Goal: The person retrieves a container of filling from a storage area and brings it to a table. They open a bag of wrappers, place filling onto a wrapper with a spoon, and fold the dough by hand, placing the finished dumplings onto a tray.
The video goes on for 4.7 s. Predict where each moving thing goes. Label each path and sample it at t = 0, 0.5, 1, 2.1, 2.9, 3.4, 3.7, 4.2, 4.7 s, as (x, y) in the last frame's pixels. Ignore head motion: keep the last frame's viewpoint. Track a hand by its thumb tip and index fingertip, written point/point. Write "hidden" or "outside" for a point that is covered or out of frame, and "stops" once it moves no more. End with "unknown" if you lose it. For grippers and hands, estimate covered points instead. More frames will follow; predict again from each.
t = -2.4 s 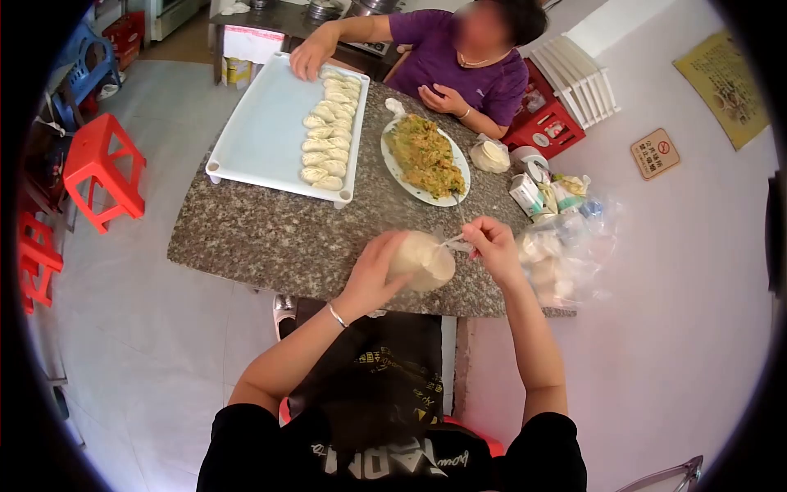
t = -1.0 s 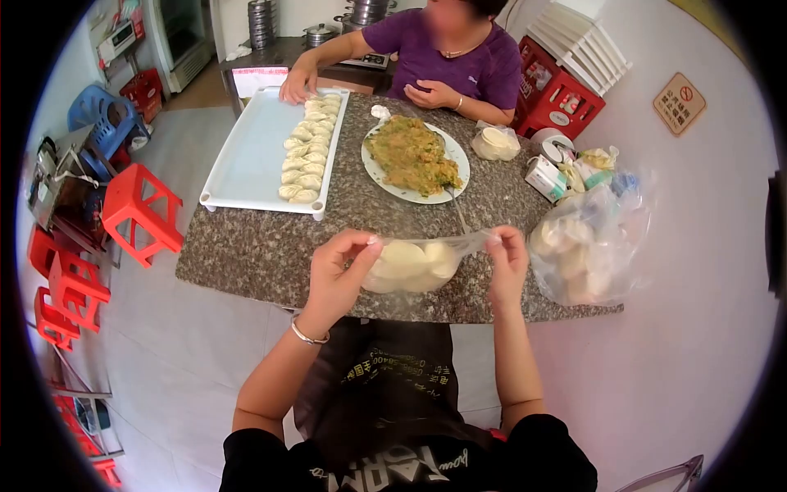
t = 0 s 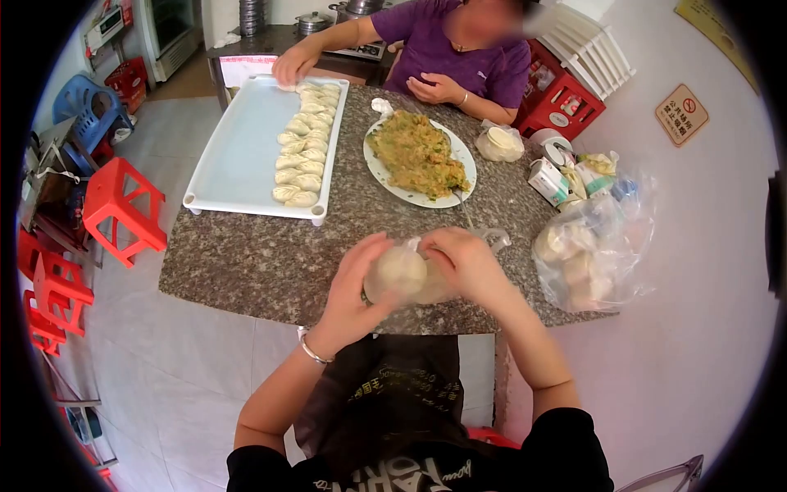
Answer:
clear plastic bag of wrappers: (416, 273) (415, 289) (414, 286) (426, 289) stops
stack of round dough wrappers: hidden (456, 270) (453, 277) (465, 265) (420, 204) (426, 213) (425, 213) (422, 209) (427, 215)
left hand: (400, 291)/(390, 247) (410, 293)/(417, 268) (409, 303)/(412, 268) (417, 312)/(411, 249) (419, 211)/(416, 191) (424, 216)/(419, 202) (424, 217)/(420, 203) (423, 215)/(420, 205) (427, 223)/(422, 210)
right hand: (433, 258)/(427, 246) (450, 270)/(435, 267) (467, 287)/(448, 269) (478, 279)/(474, 251) (431, 204)/(432, 190) (428, 211)/(427, 198) stops

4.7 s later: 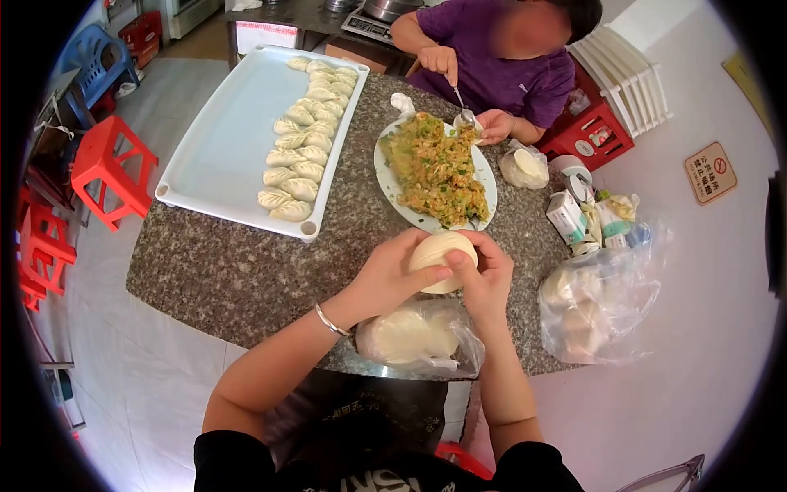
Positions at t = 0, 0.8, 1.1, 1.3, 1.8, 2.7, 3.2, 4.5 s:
stack of round dough wrappers: (443, 261) (433, 264) (433, 263) (438, 258) (443, 261) (439, 263) (437, 256) (442, 345)
left hand: (442, 272)/(437, 251) (437, 268)/(436, 251) (439, 272)/(433, 255) (441, 270)/(439, 253) (439, 275)/(437, 258) (443, 279)/(444, 256) (443, 282)/(446, 245) (432, 354)/(456, 317)
right hand: (444, 259)/(448, 241) (443, 258)/(444, 244) (441, 261)/(446, 243) (443, 258)/(448, 241) (451, 252)/(453, 240) (449, 258)/(456, 243) (449, 256)/(454, 240) (468, 337)/(474, 331)

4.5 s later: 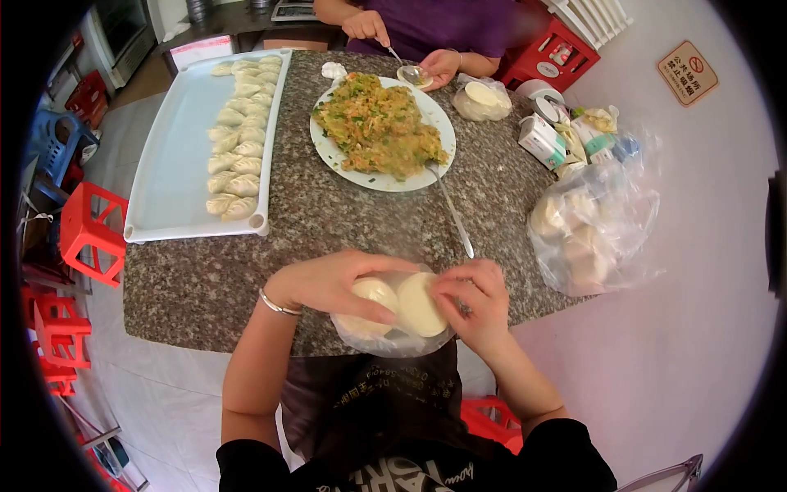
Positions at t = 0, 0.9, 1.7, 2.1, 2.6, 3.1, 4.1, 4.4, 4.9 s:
long metal spoon: (451, 209) (453, 182) (383, 194) (394, 187) (390, 201) (389, 188) (392, 202) (391, 201) (377, 203)
dough wrapper / dumpling: (419, 301) (376, 220) (356, 192) (352, 194) (358, 195) (354, 196) (353, 194) (342, 194) (343, 189)
left hand: (395, 321)/(419, 274) (364, 209)/(374, 206) (329, 184)/(353, 177) (325, 183)/(348, 177) (335, 185)/(356, 178) (331, 184)/(354, 180) (331, 184)/(353, 177) (315, 176)/(343, 174) (310, 169)/(344, 168)
right hand: (440, 293)/(444, 286) (484, 221)/(480, 202) (411, 221)/(403, 205) (421, 222)/(413, 205) (417, 228)/(410, 212) (416, 219)/(411, 203) (419, 230)/(412, 214) (420, 231)/(409, 218) (416, 228)/(404, 209)

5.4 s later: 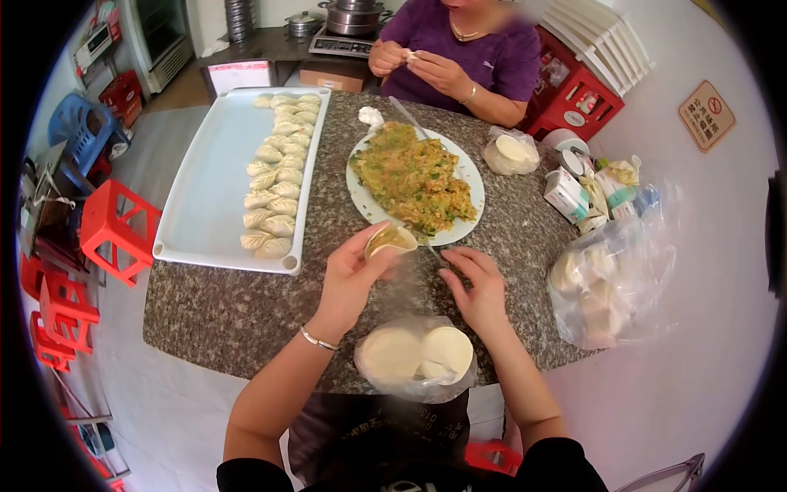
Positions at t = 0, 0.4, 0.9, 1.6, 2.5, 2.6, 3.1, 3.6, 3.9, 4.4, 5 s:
long metal spoon: (434, 252) (420, 226) hidden hidden hidden hidden hidden hidden hidden hidden hidden
dough wrapper / dumpling: (390, 241) (394, 243) (396, 241) (405, 256) (407, 253) (409, 255) (400, 257) (415, 261) (406, 260) (413, 261) (414, 265)
left hand: (393, 254)/(391, 226) (395, 257)/(392, 229) (389, 256)/(391, 240) (393, 263)/(396, 252) (401, 262)/(402, 249) (401, 266)/(404, 253) (399, 266)/(398, 247) (403, 271)/(408, 259) (399, 266)/(396, 252) (398, 263)/(401, 254) (404, 270)/(403, 259)
right hand: (449, 269)/(449, 253) (418, 247)/(415, 237) (418, 251)/(418, 241) (420, 257)/(421, 250) (422, 255)/(426, 248) (425, 254)/(429, 249) (418, 259)/(422, 253) (424, 257)/(427, 252) (418, 260)/(424, 253) (425, 253)/(426, 249) (420, 259)/(425, 252)

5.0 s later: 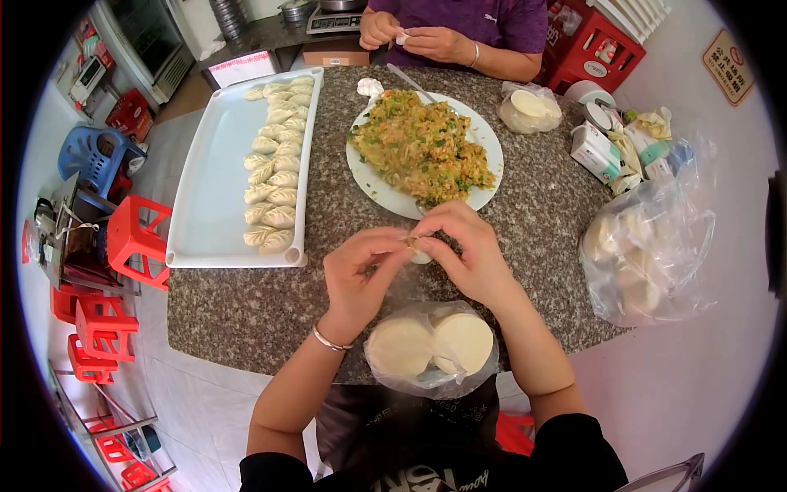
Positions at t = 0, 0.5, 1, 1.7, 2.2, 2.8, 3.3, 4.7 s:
dough wrapper / dumpling: (417, 250) (415, 250) (421, 251) (422, 251) (416, 250) (410, 251) (410, 248) (216, 242)
left hand: (406, 256)/(404, 244) (407, 252)/(403, 237) (403, 252)/(406, 242) (403, 253)/(407, 243) (405, 250)/(404, 239) (399, 244)/(401, 237) (400, 244)/(411, 229) (239, 247)/(232, 220)
right hand: (422, 242)/(427, 234) (422, 242)/(423, 234) (425, 239)/(427, 230) (427, 237)/(428, 232) (418, 242)/(422, 235) (416, 237)/(421, 233) (422, 235)/(424, 232) (439, 221)/(429, 210)

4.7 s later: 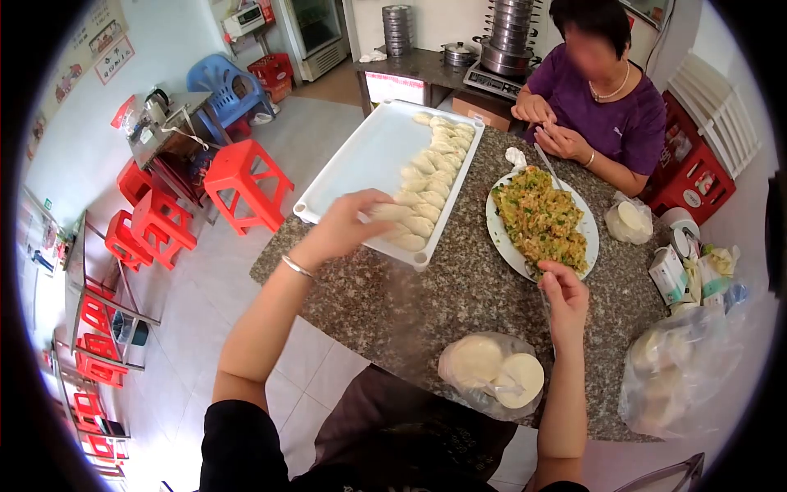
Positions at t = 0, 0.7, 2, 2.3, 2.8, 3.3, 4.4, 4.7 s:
dough wrapper / dumpling: (387, 213) (368, 226) hidden hidden (370, 226) stops
round dough wrapper: hidden hidden hidden hidden hidden hidden (507, 321) (463, 290)
left hand: (393, 228)/(394, 206) (375, 207)/(360, 210) (269, 417)/(253, 384) (363, 420)/(362, 393) (502, 412)/(524, 389) (471, 410)/(495, 385) (487, 316)/(495, 307) (465, 287)/(473, 282)
right hand: (547, 274)/(542, 265) (542, 278)/(536, 270) (543, 282)/(542, 263) (584, 353)/(585, 335) (586, 409)/(596, 400) (539, 383)/(547, 372) (563, 344)/(576, 323) (544, 326)/(554, 303)

